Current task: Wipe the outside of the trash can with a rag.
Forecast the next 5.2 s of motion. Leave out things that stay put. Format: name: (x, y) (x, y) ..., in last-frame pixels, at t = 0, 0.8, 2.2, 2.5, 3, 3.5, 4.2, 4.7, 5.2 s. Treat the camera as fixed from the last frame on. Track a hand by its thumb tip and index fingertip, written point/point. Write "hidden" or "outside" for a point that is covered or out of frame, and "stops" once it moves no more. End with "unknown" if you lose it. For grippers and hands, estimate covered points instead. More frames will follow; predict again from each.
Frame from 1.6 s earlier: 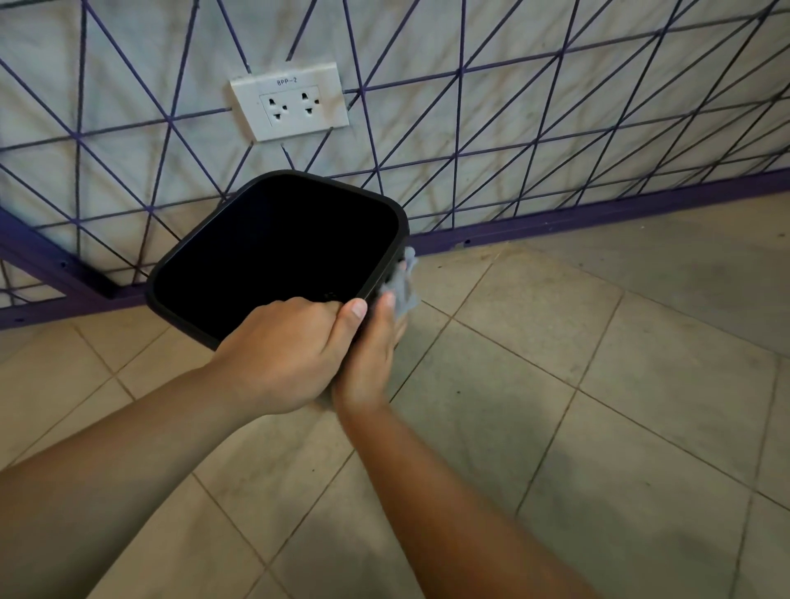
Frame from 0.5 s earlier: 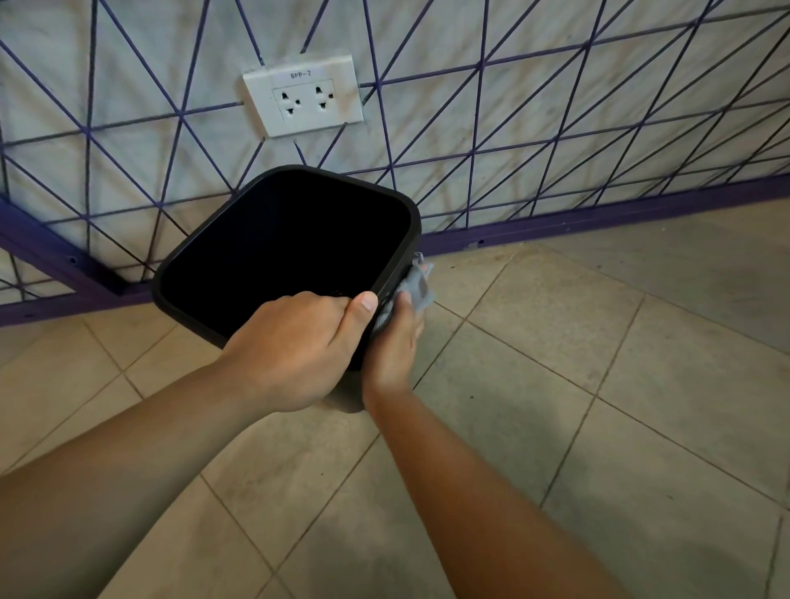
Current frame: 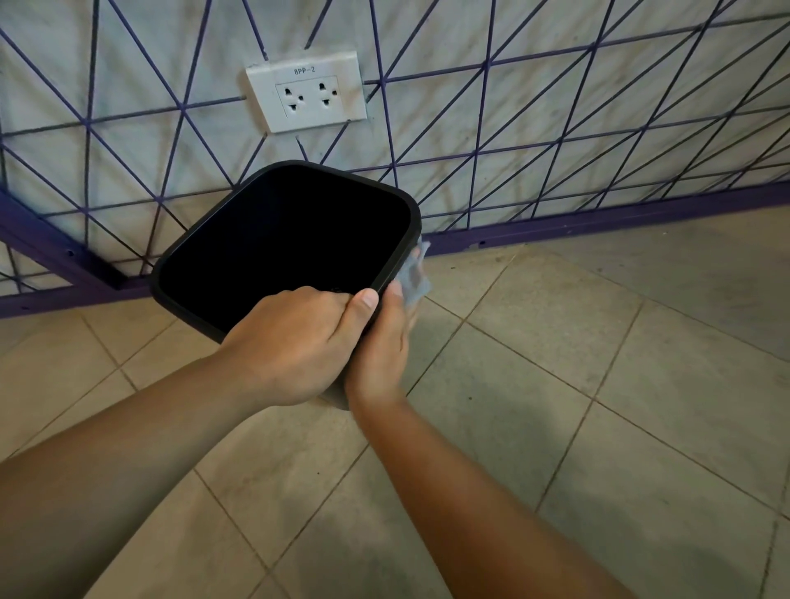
gray rag: (415, 275) (417, 279) (417, 266) (418, 265) (427, 253) (406, 282) (405, 280) (419, 266) (412, 276)
left hand: (372, 283)/(367, 333) (374, 281)/(352, 340) (375, 278)/(373, 321) (374, 279)/(372, 323) (374, 280)/(364, 331) (374, 279)/(363, 332) (377, 275)/(360, 326) (377, 270)/(371, 319) (377, 271)/(363, 328)
right hand: (382, 269)/(379, 254) (404, 272)/(408, 259) (395, 267)/(392, 252) (399, 262)/(392, 251) (413, 248)/(399, 244) (386, 271)/(387, 254) (381, 269)/(380, 262) (400, 261)/(392, 250) (399, 278)/(388, 264)

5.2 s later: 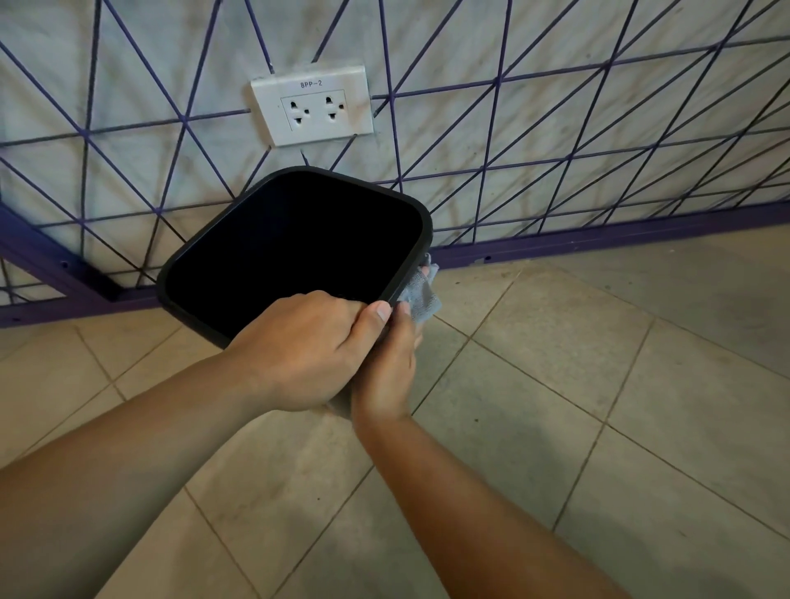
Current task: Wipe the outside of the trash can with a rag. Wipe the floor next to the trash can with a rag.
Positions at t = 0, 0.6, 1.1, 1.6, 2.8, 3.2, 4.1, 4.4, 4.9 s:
gray rag: (420, 296) (416, 294) (429, 271) (419, 290) (417, 288) (429, 260) (421, 283) (411, 343) (433, 366)
left hand: (386, 295)/(369, 353) (384, 291)/(390, 353) (386, 288)/(378, 341) (385, 286)/(366, 342) (385, 285)/(375, 342) (387, 284)/(394, 314) (388, 293)/(358, 342) (387, 290)/(351, 339) (413, 290)/(371, 325)
right hand: (408, 300)/(394, 281) (400, 298)/(393, 278) (413, 262)/(394, 256) (411, 288)/(395, 278) (397, 280)/(390, 274) (406, 258)/(392, 251) (403, 284)/(389, 282) (395, 340)/(383, 334) (433, 366)/(421, 362)

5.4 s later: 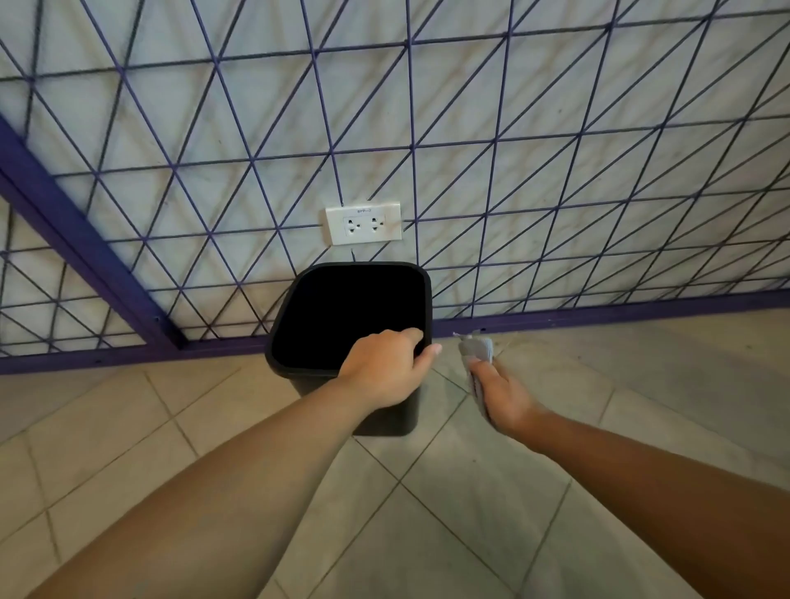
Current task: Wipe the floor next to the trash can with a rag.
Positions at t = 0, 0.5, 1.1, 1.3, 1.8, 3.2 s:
gray rag: (475, 358) (472, 362) (505, 369) (504, 365) (517, 378) (501, 361)
left hand: (438, 341)/(418, 338) (445, 303)/(430, 309) (482, 343)/(493, 338) (484, 363)/(492, 338) (511, 383)/(478, 355) (495, 372)/(477, 342)
right hand: (468, 360)/(466, 377) (465, 363)/(458, 324) (515, 347)/(515, 302) (516, 357)/(498, 401) (533, 378)/(543, 342) (517, 372)/(529, 353)

